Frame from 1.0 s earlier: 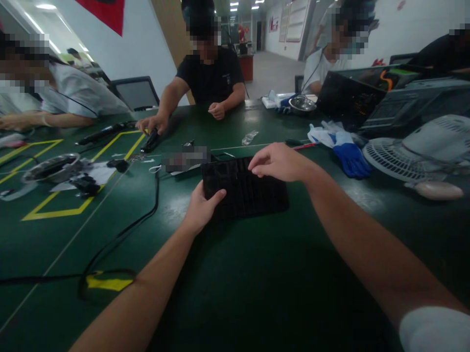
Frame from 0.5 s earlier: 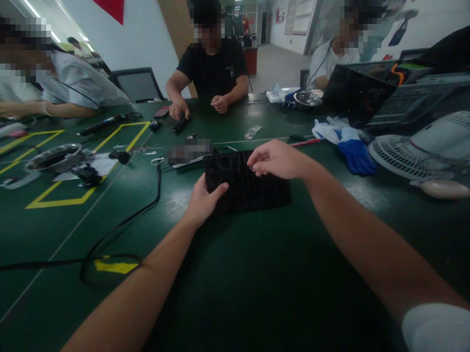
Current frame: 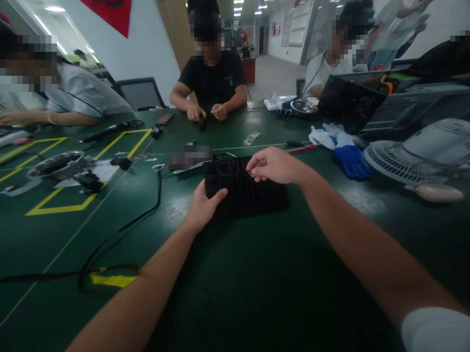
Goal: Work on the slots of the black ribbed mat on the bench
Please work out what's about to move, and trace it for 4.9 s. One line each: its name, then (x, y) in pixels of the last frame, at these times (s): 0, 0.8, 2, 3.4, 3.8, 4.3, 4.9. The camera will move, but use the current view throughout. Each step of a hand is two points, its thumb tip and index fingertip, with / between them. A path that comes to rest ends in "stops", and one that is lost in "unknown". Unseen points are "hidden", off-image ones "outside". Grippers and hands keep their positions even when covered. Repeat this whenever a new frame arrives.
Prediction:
right hand: (253, 175)/(247, 174) (250, 175)/(243, 175) (249, 173)/(242, 175) (250, 174)/(242, 175) (249, 174)/(245, 175) (243, 172)/(251, 175) (246, 169)/(240, 170)

